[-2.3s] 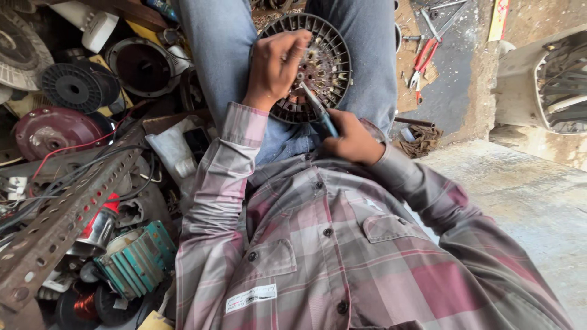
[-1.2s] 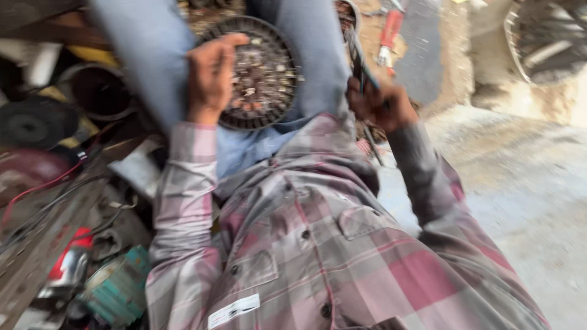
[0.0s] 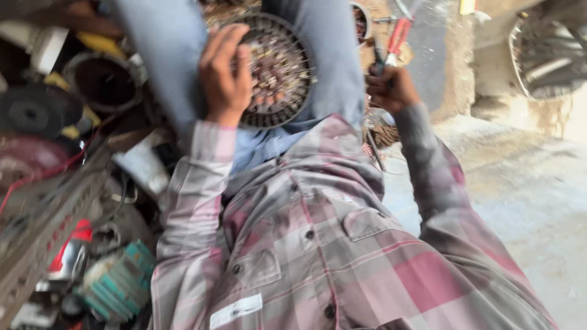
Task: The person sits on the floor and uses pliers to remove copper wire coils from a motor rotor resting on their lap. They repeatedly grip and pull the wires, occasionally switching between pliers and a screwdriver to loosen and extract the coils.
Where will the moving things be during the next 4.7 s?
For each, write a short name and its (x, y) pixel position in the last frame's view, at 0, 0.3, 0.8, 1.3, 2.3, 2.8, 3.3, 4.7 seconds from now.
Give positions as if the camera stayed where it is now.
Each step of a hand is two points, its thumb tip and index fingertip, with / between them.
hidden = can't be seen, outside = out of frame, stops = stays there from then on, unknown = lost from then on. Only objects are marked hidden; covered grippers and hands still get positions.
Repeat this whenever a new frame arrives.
blue-handled pliers: (378, 59) (375, 66) (312, 127) (319, 99) (326, 117) (295, 102) (382, 61) (290, 114)
left hand: (244, 46)/(245, 30) (249, 44)/(254, 23) (262, 44)/(271, 28) (261, 39)/(267, 28) (254, 41)/(261, 29) (255, 39)/(260, 24) (247, 48)/(251, 31) (250, 44)/(260, 30)
right hand: (377, 77)/(374, 72) (380, 80)/(375, 76) (334, 148)/(318, 138) (340, 126)/(330, 111) (352, 138)/(331, 127) (319, 136)/(312, 123) (385, 76)/(379, 72) (296, 144)/(299, 128)

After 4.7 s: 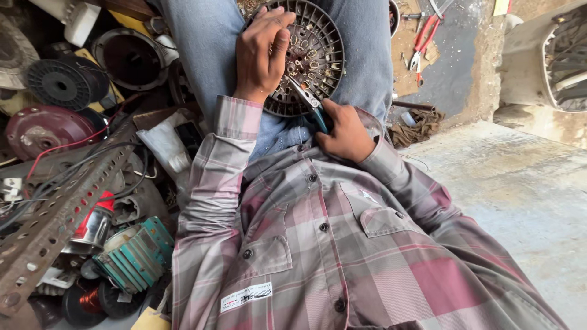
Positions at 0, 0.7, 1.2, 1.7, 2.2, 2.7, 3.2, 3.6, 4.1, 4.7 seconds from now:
blue-handled pliers: (313, 104) (402, 63) (382, 88) hidden hidden hidden hidden (370, 96) (370, 96) hidden
motor rotor with shaft: (301, 59) (302, 65) (278, 66) outside hidden hidden hidden hidden hidden hidden
left hand: (284, 27)/(293, 14) (302, 113)/(298, 23) (292, 90)/(289, 36) (290, 23)/outside (149, 219)/(86, 245) (135, 112)/(112, 71) (102, 65)/(125, 35) (55, 21)/(91, 2) (36, 8)/outside (53, 6)/outside
right hand: (318, 135)/(322, 119) (402, 79)/(399, 78) (379, 75)/(374, 79) (387, 67)/(396, 64) (448, 52)/(460, 45) (380, 49)/(381, 45) (359, 65)/(356, 58) (355, 54)/(358, 48) (295, 82)/(294, 73) (278, 68)/(272, 59)

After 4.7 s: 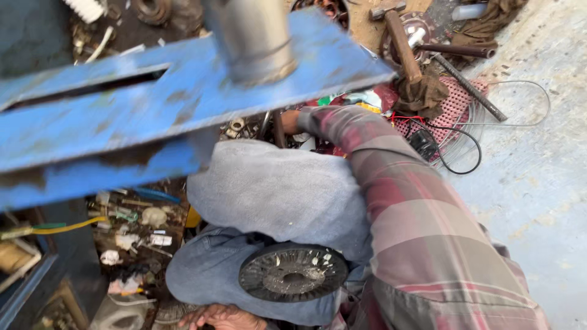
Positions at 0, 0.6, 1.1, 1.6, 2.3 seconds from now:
motor rotor with shaft: hidden (314, 111) (341, 223) (291, 292) (285, 296)
left hand: outside/(179, 320) outside/(198, 314) outside/(241, 326) (275, 283)/(270, 266) (267, 298)/(263, 285)
right hand: (285, 140)/(275, 135) (331, 112)/(327, 99) (375, 210)/(391, 209) (300, 315)/(272, 321) (295, 291)/(282, 289)

